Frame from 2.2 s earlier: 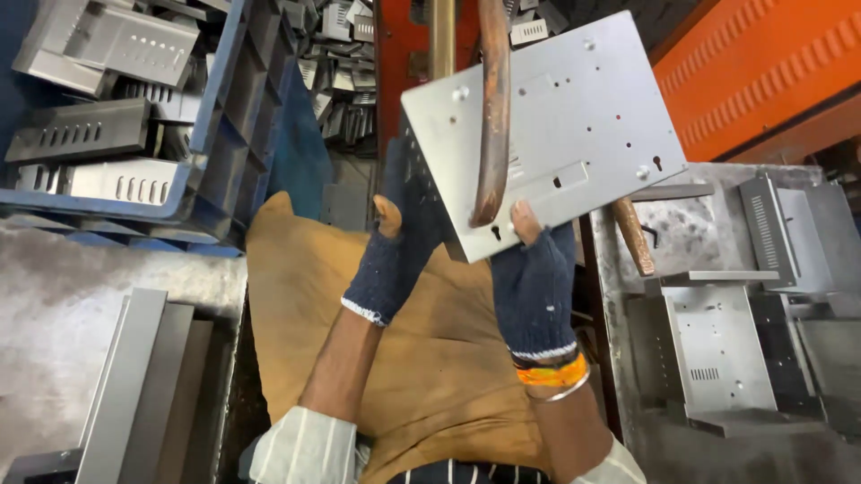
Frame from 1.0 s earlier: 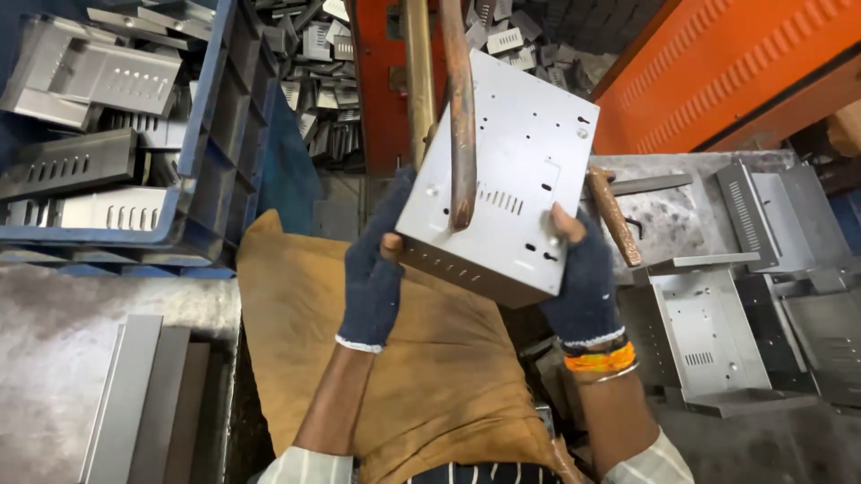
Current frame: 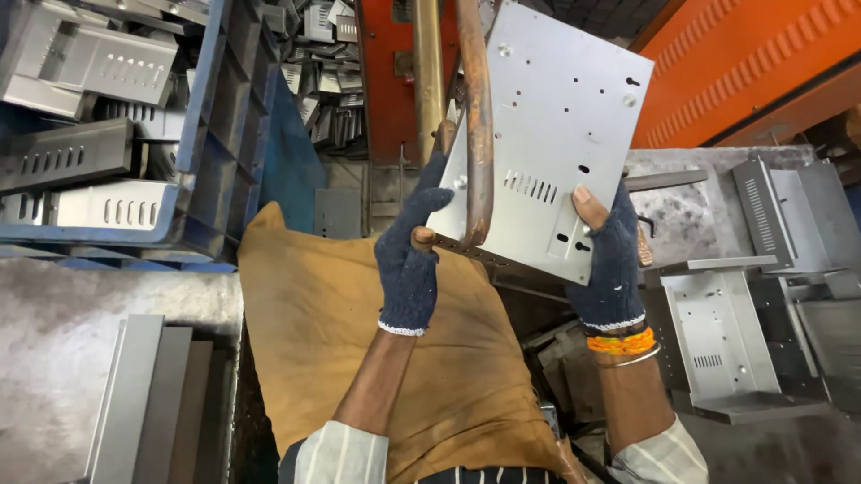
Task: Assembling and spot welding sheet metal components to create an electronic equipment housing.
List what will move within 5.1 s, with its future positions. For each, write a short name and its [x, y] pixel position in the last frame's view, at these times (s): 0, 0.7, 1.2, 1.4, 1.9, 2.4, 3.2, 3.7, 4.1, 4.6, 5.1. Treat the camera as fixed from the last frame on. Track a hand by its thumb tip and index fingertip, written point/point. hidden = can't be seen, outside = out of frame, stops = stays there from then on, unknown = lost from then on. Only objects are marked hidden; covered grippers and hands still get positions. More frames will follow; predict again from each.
welded sheet metal housing: [541, 148] [509, 123] [493, 135] [498, 127] [472, 141] [500, 156] [554, 199] [559, 196] [562, 191] [490, 279] [356, 201]
left hand: [429, 226]/[450, 194] [493, 245]/[441, 188] [443, 239]/[396, 191] [428, 246]/[397, 208] [387, 248]/[383, 231] [425, 244]/[400, 205] [465, 255]/[422, 156] [461, 257]/[434, 160] [463, 244]/[440, 158] [315, 270]/[355, 237] [442, 230]/[413, 229]
right hand: [583, 196]/[576, 159] [573, 141]/[547, 119] [554, 166]/[540, 136] [549, 164]/[529, 132] [524, 170]/[510, 137] [554, 190]/[534, 185] [504, 193]/[526, 222] [503, 216]/[529, 227] [496, 192]/[522, 212] [516, 247]/[529, 287] [478, 266]/[491, 187]

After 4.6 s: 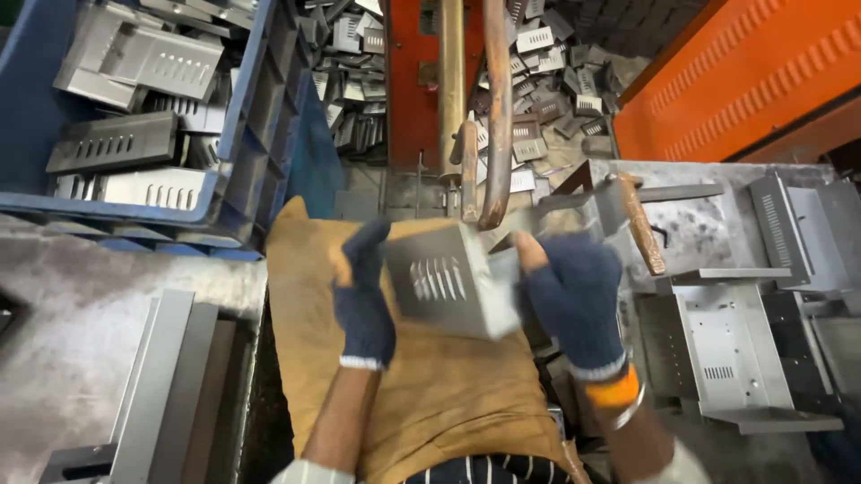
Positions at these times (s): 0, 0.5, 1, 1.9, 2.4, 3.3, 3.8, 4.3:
welded sheet metal housing: [498, 269] [375, 188] [381, 163] [382, 158] [574, 334] [761, 325] stops
perforated sheet metal chassis: [148, 387] [148, 387] [148, 387] [148, 387] [148, 387] [148, 387] [130, 420] [120, 308]
left hand: [334, 254]/[372, 228] [453, 219]/[427, 218] [450, 200]/[434, 193] [467, 194]/[445, 188] [686, 390]/[679, 370] [504, 298]/[542, 263] [175, 417]/[117, 411] [18, 373]/outside
right hand: [523, 238]/[535, 278] [486, 253]/[501, 181] [481, 238]/[501, 172] [510, 192]/[504, 153] [732, 307]/[699, 340] [593, 271]/[606, 258] [290, 394]/[277, 369] [248, 336]/[249, 299]

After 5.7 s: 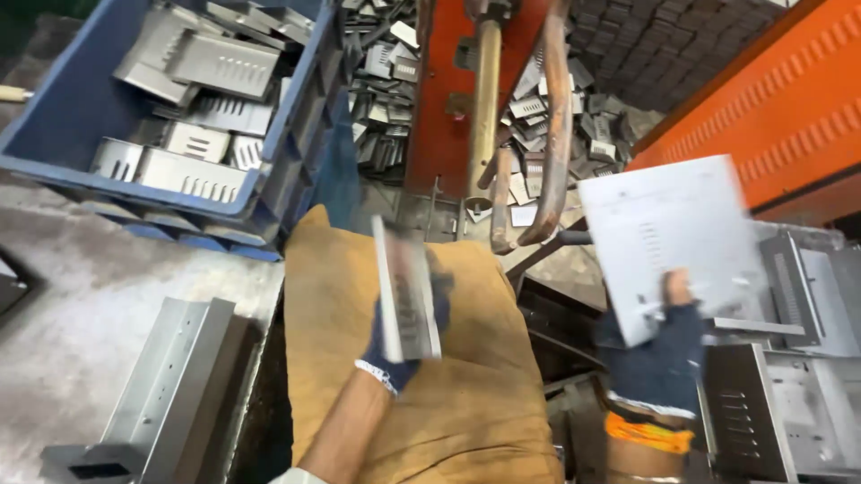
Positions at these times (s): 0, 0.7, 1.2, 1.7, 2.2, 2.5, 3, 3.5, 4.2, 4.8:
perforated sheet metal chassis: [670, 242] [575, 237] [577, 218] [579, 150] [586, 138] [595, 139] [597, 182] [607, 164] [589, 154] [592, 148]
louvered metal side panel: [406, 289] [471, 286] [460, 270] [459, 193] [458, 187] [460, 195] [518, 305] [537, 303] [551, 283] hidden
left hand: [395, 270]/[443, 276] [454, 248]/[472, 270] [505, 293]/[461, 224] [509, 220]/[452, 170] [508, 213]/[455, 158] [500, 210]/[459, 160] [486, 226]/[503, 198] [497, 229]/[512, 210] [529, 270]/[510, 217] [488, 254]/[481, 192]
right hand: [641, 292]/[634, 279] [548, 303]/[548, 281] [571, 283]/[565, 255] [569, 215]/[551, 205] [564, 206]/[564, 183] [570, 204]/[575, 174] [633, 223]/[625, 194] [628, 214]/[627, 190] [629, 182]/[604, 166] [626, 188]/[602, 166]

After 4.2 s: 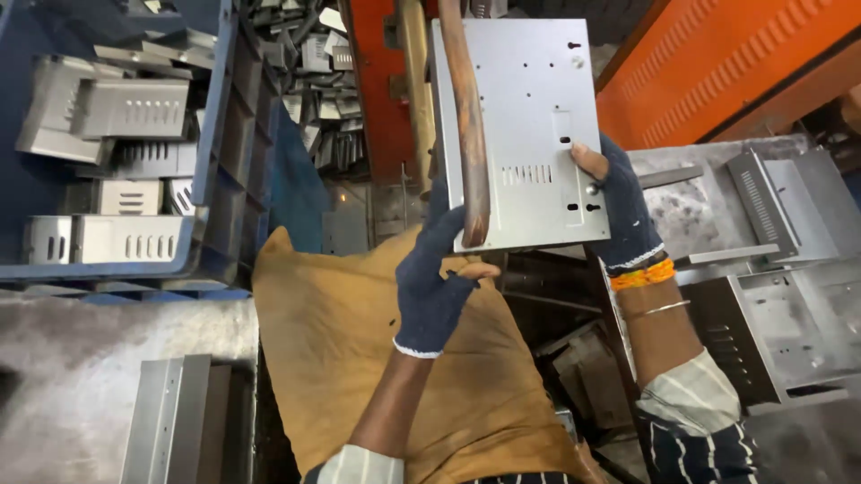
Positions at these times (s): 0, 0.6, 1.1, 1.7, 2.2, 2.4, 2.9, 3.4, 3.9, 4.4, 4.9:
perforated sheet metal chassis: [522, 134] [521, 129] [491, 131] [512, 180] [565, 177] [570, 169] [578, 171] [517, 265] [378, 201] [380, 167] [391, 163]
louvered metal side panel: [531, 250] hidden hidden [457, 254] [454, 209] [457, 204] [459, 198] [434, 292] [505, 237] [506, 211] [515, 205]
left hand: [492, 262]/[461, 212] [449, 252]/[425, 190] [413, 249]/[390, 207] [437, 235]/[409, 219] [474, 234]/[431, 149] [476, 235]/[438, 145] [473, 216]/[446, 143] [345, 302]/[365, 265] [469, 223]/[435, 224] [461, 207]/[449, 202] [475, 210]/[453, 201]
right hand: [578, 147]/[551, 132] [575, 156]/[548, 133] [543, 155]/[523, 126] [576, 209]/[603, 163] [502, 181]/[527, 206] [505, 181]/[531, 204] [504, 175]/[523, 194] [522, 247]/[528, 284] [501, 265]/[508, 181] [489, 243]/[504, 184] [513, 215]/[508, 165]

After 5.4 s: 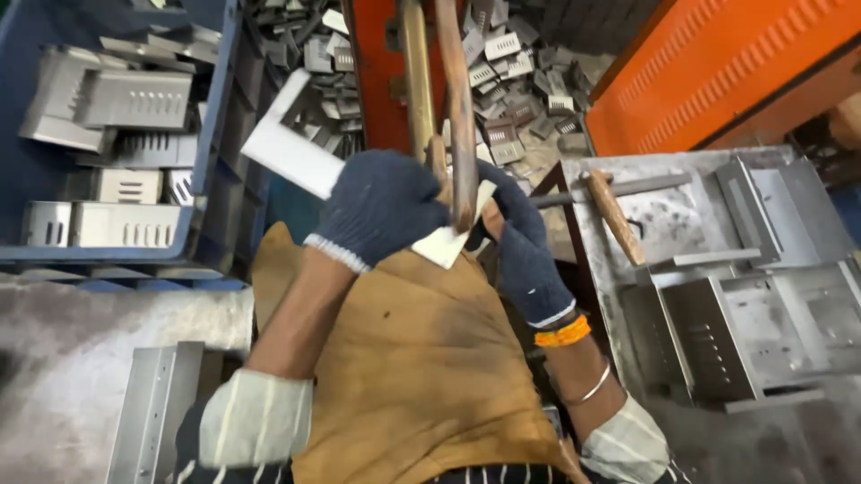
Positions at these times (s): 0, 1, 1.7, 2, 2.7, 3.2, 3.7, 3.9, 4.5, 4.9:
perforated sheet metal chassis: [352, 177] [783, 342] [765, 307] stops
louvered metal side panel: [478, 208] [688, 340] [703, 327] stops
perforated sheet metal chassis: [155, 410] [155, 410] [155, 410] [127, 458] [244, 213] [298, 215] [554, 127] [666, 133] [524, 167] [499, 179]
louvered metal side panel: [126, 226] [126, 226] [126, 226] [126, 226] [126, 226] [128, 218] [220, 228] [376, 270] [372, 251] [380, 245]
left hand: [442, 212]/[422, 206] [726, 385]/[719, 371] [305, 323]/[295, 286] [173, 455]/[141, 455] [79, 229]/[70, 204] [144, 209]/[146, 207] [245, 239]/[266, 214] [310, 263]/[360, 227] [361, 240]/[392, 213] [371, 229]/[390, 216]
right hand: [486, 205]/[474, 169] outside [337, 330]/[346, 326] [242, 410]/[249, 400] [287, 296]/[333, 283] [333, 282]/[371, 267] [485, 214]/[516, 168] [654, 188]/[645, 148] [541, 196]/[533, 170] [523, 211]/[511, 189]

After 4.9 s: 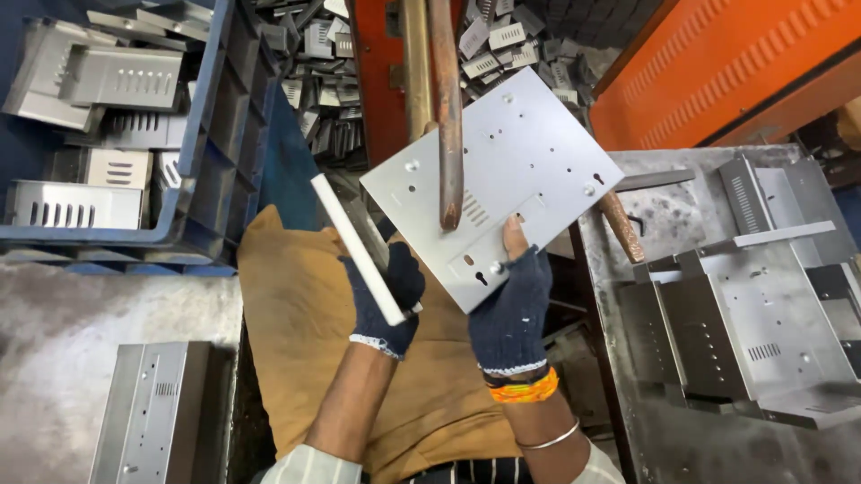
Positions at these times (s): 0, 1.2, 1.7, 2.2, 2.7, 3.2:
perforated sheet metal chassis: [492, 186] [487, 171] [488, 147] [481, 140] [497, 136] [500, 182]
louvered metal side panel: [366, 249] [391, 212] [393, 186] [387, 178] [399, 192] [479, 277]
left hand: [355, 233]/[378, 218] [427, 246]/[371, 176] [428, 209]/[379, 153] [422, 211]/[371, 155] [411, 209]/[378, 156] [405, 230]/[423, 184]
right hand: [516, 224]/[505, 197] [489, 242]/[500, 206] [477, 220]/[485, 191] [483, 197]/[478, 185] [500, 204]/[498, 174] [572, 198]/[547, 172]

